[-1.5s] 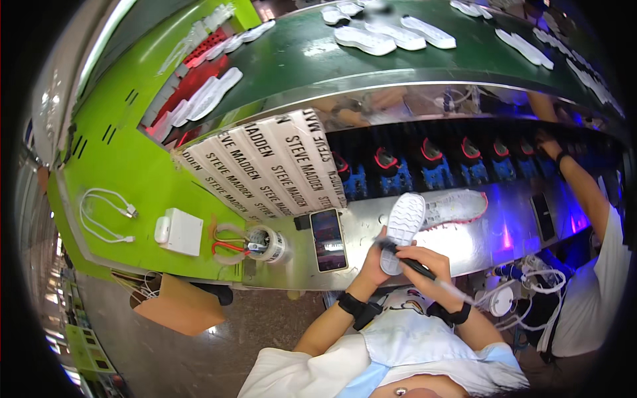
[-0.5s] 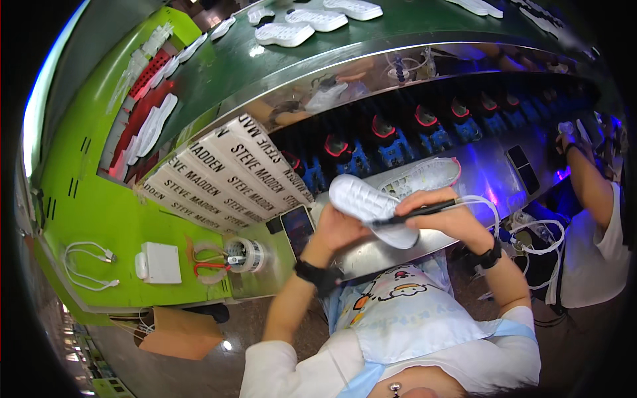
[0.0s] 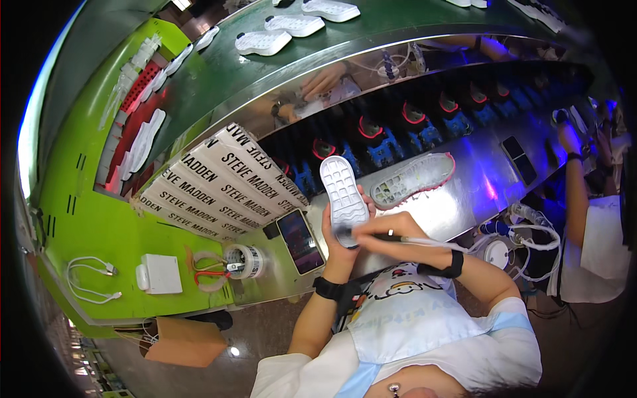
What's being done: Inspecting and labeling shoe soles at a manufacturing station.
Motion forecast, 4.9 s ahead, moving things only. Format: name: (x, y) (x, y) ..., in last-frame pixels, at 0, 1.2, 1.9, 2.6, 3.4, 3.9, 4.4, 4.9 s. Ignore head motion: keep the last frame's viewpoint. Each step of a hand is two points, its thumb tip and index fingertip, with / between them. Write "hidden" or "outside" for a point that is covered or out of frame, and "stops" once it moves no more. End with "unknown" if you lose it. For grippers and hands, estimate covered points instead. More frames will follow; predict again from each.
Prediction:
black brush with tube: (378, 237) (418, 209) (441, 182) (364, 252) (399, 206) (369, 243) (385, 229) (405, 235)
white shoe sole: (344, 200) (318, 168) (144, 139) stops
white shoe sole: (263, 42) (263, 42) (244, 107) (337, 209) (359, 204) (343, 202) (356, 199) (370, 215)
left hand: (327, 203)/(351, 186) (311, 158)/(347, 153) (242, 122)/(240, 106) (324, 216)/(344, 202) (331, 204)/(358, 192) (326, 206)/(349, 187) (336, 198)/(368, 189) (370, 200)/(384, 201)
right hand: (368, 235)/(362, 229) (428, 202)/(419, 210) (437, 198)/(431, 180) (359, 257)/(349, 248) (393, 220)/(384, 206) (360, 245)/(354, 235) (374, 234)/(368, 241) (391, 247)/(386, 244)

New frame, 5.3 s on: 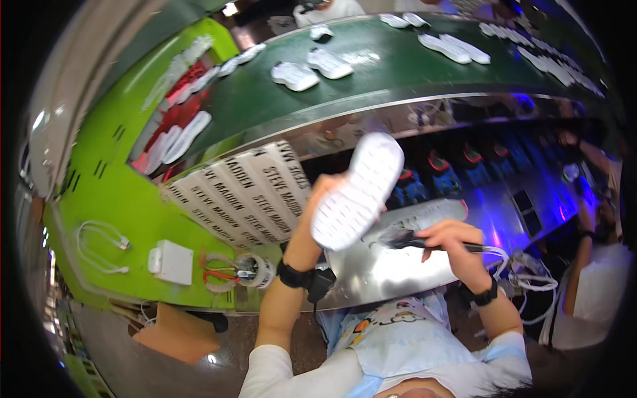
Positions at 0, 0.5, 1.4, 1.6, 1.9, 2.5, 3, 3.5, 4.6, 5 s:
black brush with tube: (430, 243) (455, 222) (385, 274) (388, 274) (397, 276) (391, 249) (400, 266) (418, 269) (458, 227) (398, 260)
white shoe sole: (358, 191) (170, 145) stops
white shoe sole: (296, 75) (284, 77) (363, 236) (361, 229) (389, 257) (371, 236) (371, 229) (394, 243) (198, 130) (198, 130)
white shoe sole: (329, 63) (329, 63) (329, 63) (329, 63) (329, 63) (329, 63) (329, 63) (329, 63) (272, 81) (359, 247)
left hand: (348, 188)/(370, 179) (290, 79)/(272, 85) (347, 241)/(366, 232) (344, 233)/(366, 226) (384, 241)/(394, 247) (356, 235)/(376, 223) (356, 222)/(383, 217) (396, 229)/(404, 234) (262, 83)/(265, 85) (336, 253)/(360, 240)
right hand: (444, 238)/(432, 243) (447, 230)/(451, 211) (378, 275)/(371, 265) (379, 282)/(370, 272) (394, 284)/(383, 280) (387, 257)/(383, 243) (392, 265)/(385, 272) (405, 280)/(399, 279) (454, 236)/(455, 220) (393, 269)/(386, 259)

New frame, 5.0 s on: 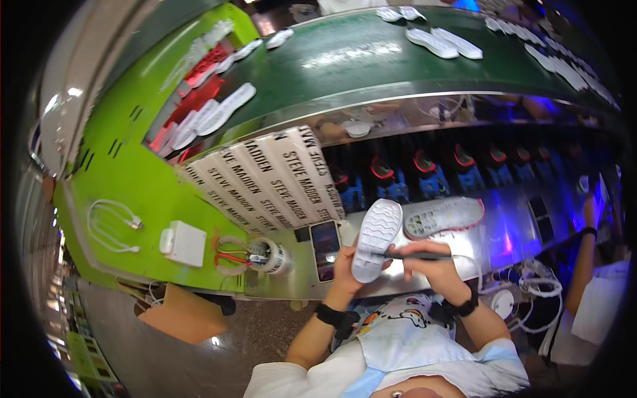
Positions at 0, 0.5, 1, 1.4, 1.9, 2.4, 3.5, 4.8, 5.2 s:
black brush with tube: (414, 256) (393, 275) (409, 273) (414, 257) (407, 260) (426, 260) (497, 227) (406, 270) (442, 246)
white shoe sole: (376, 239) (381, 224) (390, 255) (399, 221) (389, 218) (421, 227) (235, 104) stops
white shoe sole: (431, 43) (431, 43) (431, 43) (431, 43) (431, 43) (431, 43) (411, 57) (406, 239) (404, 239)
left hand: (352, 244)/(377, 232) (364, 231)/(381, 223) (405, 241)/(409, 249) (377, 221)/(403, 210) (370, 213)/(400, 209) (412, 213)/(426, 221) (399, 49)/(392, 40) (394, 221)/(409, 230) (383, 206)/(409, 220)
right hand: (408, 264)/(402, 253) (385, 281)/(379, 271) (408, 281)/(397, 275) (409, 261)/(405, 248) (403, 260)/(394, 262) (416, 264)/(413, 262) (493, 232)/(497, 219) (402, 279)/(391, 273) (433, 260)/(427, 247)

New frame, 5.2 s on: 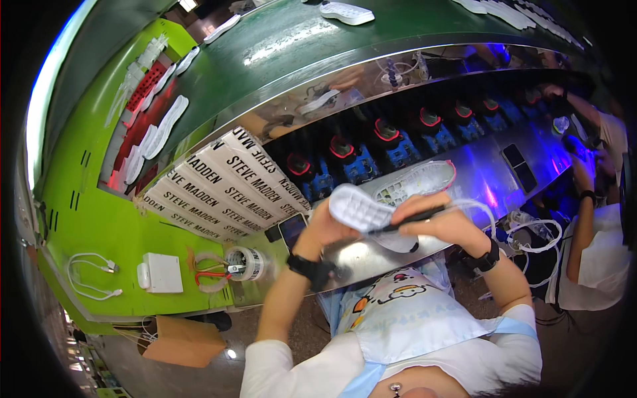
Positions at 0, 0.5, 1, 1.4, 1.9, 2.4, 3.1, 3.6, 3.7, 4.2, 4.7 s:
black brush with tube: (411, 218) (383, 221) (394, 242) (417, 233) (446, 189) (458, 180) (369, 253) (380, 244) (379, 259) (386, 225) (388, 232)
white shoe sole: (371, 217) (351, 204) (371, 202) (384, 215) (179, 104) (163, 119) stops
white shoe sole: (346, 13) (346, 13) (346, 13) (346, 13) (346, 13) (322, 30) (354, 228) (366, 217) (373, 228) (355, 212) (344, 207)
left hand: (344, 187)/(374, 196) (334, 205)/(355, 187) (354, 192)/(382, 188) (383, 210)/(395, 206) (239, 94)/(266, 73) (310, 29)/(300, 30) (334, 227)/(353, 215) (349, 202)/(368, 206) (361, 204)/(376, 209) (338, 213)/(359, 195) (327, 206)/(357, 193)
right hand: (404, 234)/(395, 222) (373, 222)/(369, 215) (385, 250)/(380, 249) (407, 238)/(401, 239) (463, 175)/(446, 187) (457, 187)/(455, 170) (366, 261)/(359, 251) (377, 257)/(361, 251) (378, 270)/(363, 266) (380, 235)/(372, 221) (372, 233)/(366, 241)

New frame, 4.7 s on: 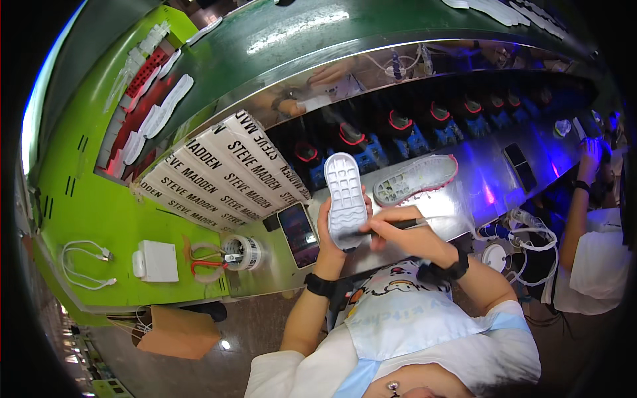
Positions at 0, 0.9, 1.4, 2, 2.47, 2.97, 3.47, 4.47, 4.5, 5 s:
black brush with tube: (390, 226) (437, 201) (458, 177) (475, 190) (463, 184) (404, 209) (380, 242) (390, 213) (389, 212) (396, 230)
white shoe sole: (345, 200) (370, 204) (177, 100) stops
white shoe sole: (455, 2) (455, 2) (455, 2) (438, 12) (363, 11) (367, 215) (352, 199) (354, 197) (353, 196) (365, 189)
left hand: (328, 198)/(358, 186) (372, 189)/(386, 192) (372, 4)/(377, 5) outside (327, 16)/(321, 17) (338, 212)/(365, 208) (331, 200)/(358, 194) (339, 199)/(364, 184) (338, 198)/(361, 183) (345, 184)/(377, 179)
right hand: (374, 227)/(367, 235) (430, 203)/(422, 208) (465, 178)/(455, 167) (470, 194)/(470, 182) (467, 188)/(463, 175) (393, 218)/(389, 206) (375, 255)/(364, 246) (377, 227)/(371, 215) (380, 216)/(375, 205) (389, 232)/(382, 235)

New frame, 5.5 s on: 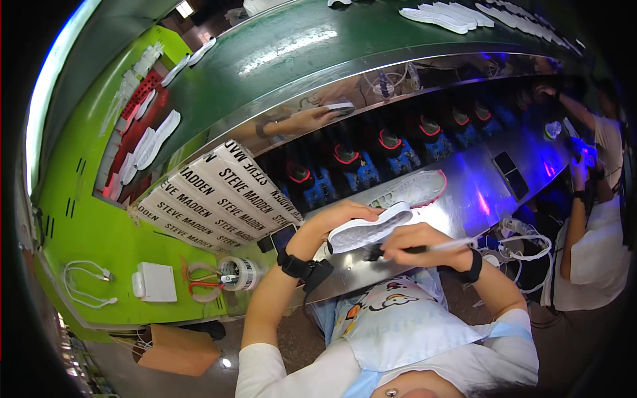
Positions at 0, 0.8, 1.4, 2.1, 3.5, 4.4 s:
black brush with tube: (403, 251) (460, 212) (433, 211) (422, 209) hidden (419, 206)
white shoe sole: (369, 228) (166, 138) stops
left hand: (375, 216)/(385, 212) (265, 161)/(272, 138) (270, 286)/(266, 278) (299, 270)/(297, 257) (286, 291)/(292, 284) (291, 272)/(288, 262)
right hand: (395, 253)/(389, 252) (490, 201)/(468, 211) (452, 210)/(435, 205) (424, 207)/(415, 201) unknown

